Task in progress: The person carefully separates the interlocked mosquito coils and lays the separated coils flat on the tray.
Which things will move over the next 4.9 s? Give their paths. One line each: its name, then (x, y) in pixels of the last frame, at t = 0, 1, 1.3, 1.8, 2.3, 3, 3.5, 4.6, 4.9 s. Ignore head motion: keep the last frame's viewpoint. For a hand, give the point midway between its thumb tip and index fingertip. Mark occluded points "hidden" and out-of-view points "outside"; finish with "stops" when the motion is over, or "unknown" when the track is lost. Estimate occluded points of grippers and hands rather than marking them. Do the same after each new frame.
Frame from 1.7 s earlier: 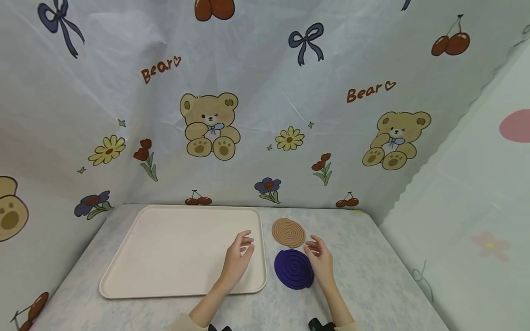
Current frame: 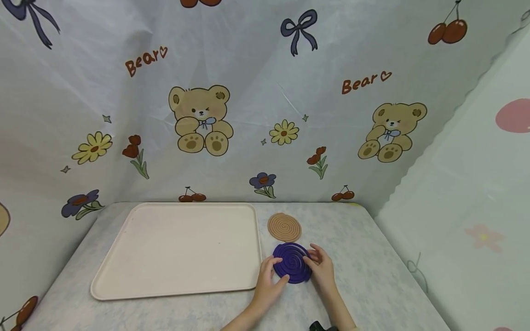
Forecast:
purple mosquito coil: (292, 263) (290, 259) (283, 255) (270, 241) (245, 228) (226, 225) (227, 227) (225, 227) (223, 224)
purple mosquito coil: (292, 263) (290, 259) (283, 255) (270, 241) (245, 228) (226, 225) stops
left hand: (289, 270) (279, 264) (269, 257) (254, 244) (228, 232) (206, 224) (207, 226) (203, 227) (201, 227)
right hand: (311, 252) (312, 248) (307, 246) (294, 232) (269, 219) (253, 216) stops

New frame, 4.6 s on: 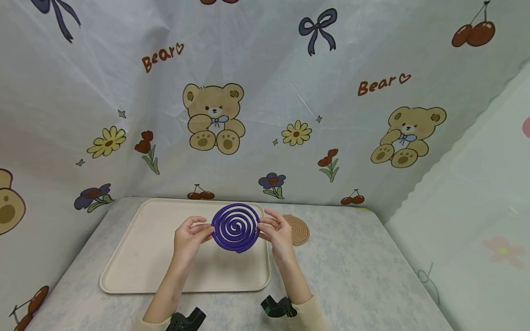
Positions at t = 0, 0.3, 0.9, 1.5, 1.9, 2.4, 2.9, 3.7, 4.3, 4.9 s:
purple mosquito coil: (236, 227) (233, 225) (226, 221) (204, 217) (190, 215) (183, 212) (181, 214) stops
purple mosquito coil: (237, 227) (238, 225) (240, 221) (242, 220) (242, 220) (242, 220) (242, 221) (240, 221) (234, 216) (228, 210)
left hand: (212, 226) (211, 226) (204, 225) (185, 221) (172, 223) (168, 219) (165, 220) (163, 219) (168, 215) (175, 211)
right hand: (265, 219) (266, 218) (268, 217) (268, 218) (268, 218) (267, 218) (267, 219) (264, 220) (257, 215) (249, 211)

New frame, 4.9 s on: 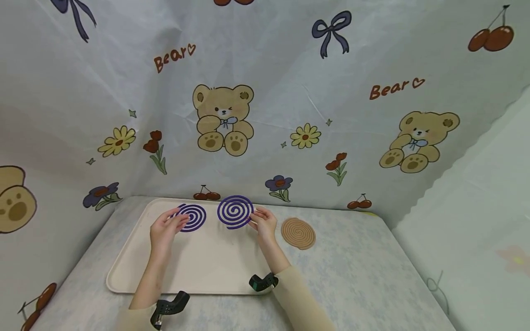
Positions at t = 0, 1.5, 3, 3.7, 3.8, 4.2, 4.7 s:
purple mosquito coil: (235, 211) (225, 219) (230, 218) stops
left hand: (183, 212) (182, 209) (249, 223) (283, 224) (286, 226) (291, 228) (293, 229)
right hand: (256, 213) (249, 216) (303, 217) (319, 222) (319, 222) (321, 227) (321, 227)

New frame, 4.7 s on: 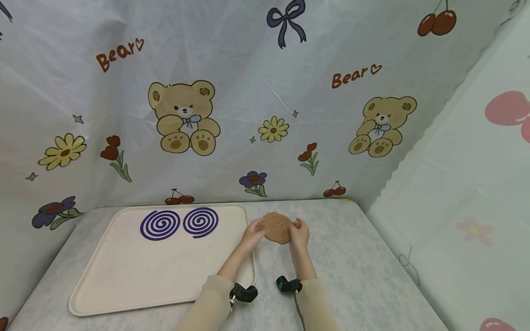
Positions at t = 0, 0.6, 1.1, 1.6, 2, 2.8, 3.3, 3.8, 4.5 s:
tan mosquito coil: (277, 227) (277, 229) (274, 225) (260, 221) (244, 225) (223, 230) (221, 228) stops
tan mosquito coil: (277, 227) (277, 229) (274, 225) (260, 221) (244, 225) (223, 230) (221, 228) stops
left hand: (270, 224) (270, 227) (263, 224) (244, 220) (227, 223) (202, 226) (198, 226) stops
right hand: (298, 219) (297, 222) (295, 217) (282, 213) (269, 214) (251, 220) (251, 220) (249, 223) (252, 218)

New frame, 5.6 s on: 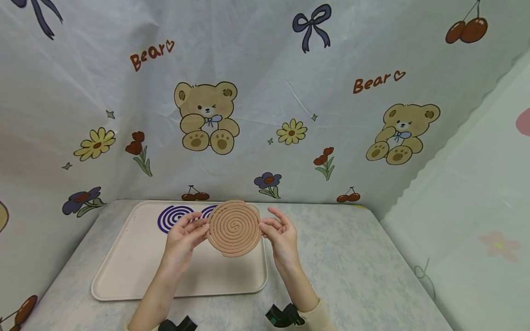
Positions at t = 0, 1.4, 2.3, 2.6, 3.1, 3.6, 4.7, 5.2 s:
tan mosquito coil: (234, 228) (235, 229) (233, 227) (233, 227) (224, 225) (203, 220) (172, 236) (167, 253)
left hand: (208, 222) (210, 222) (207, 222) (208, 222) (199, 219) (180, 216) (150, 226) (155, 239)
right hand: (268, 216) (266, 219) (267, 220) (268, 220) (269, 219) (269, 219) (259, 224) (255, 228)

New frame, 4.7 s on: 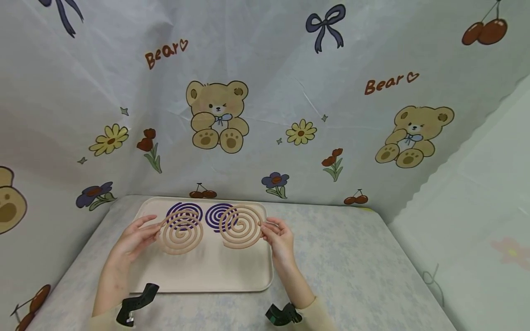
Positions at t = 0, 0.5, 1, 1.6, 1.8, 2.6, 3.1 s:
tan mosquito coil: (181, 233) (175, 249) (173, 250) stops
tan mosquito coil: (240, 226) (237, 229) (233, 234) (229, 241) (227, 243) (220, 250) (218, 251)
left hand: (160, 222) (164, 235) (158, 237) (153, 238) (152, 234) (150, 226) (153, 225)
right hand: (267, 224) (263, 227) (258, 231) (252, 237) (250, 239) (241, 244) (245, 244)

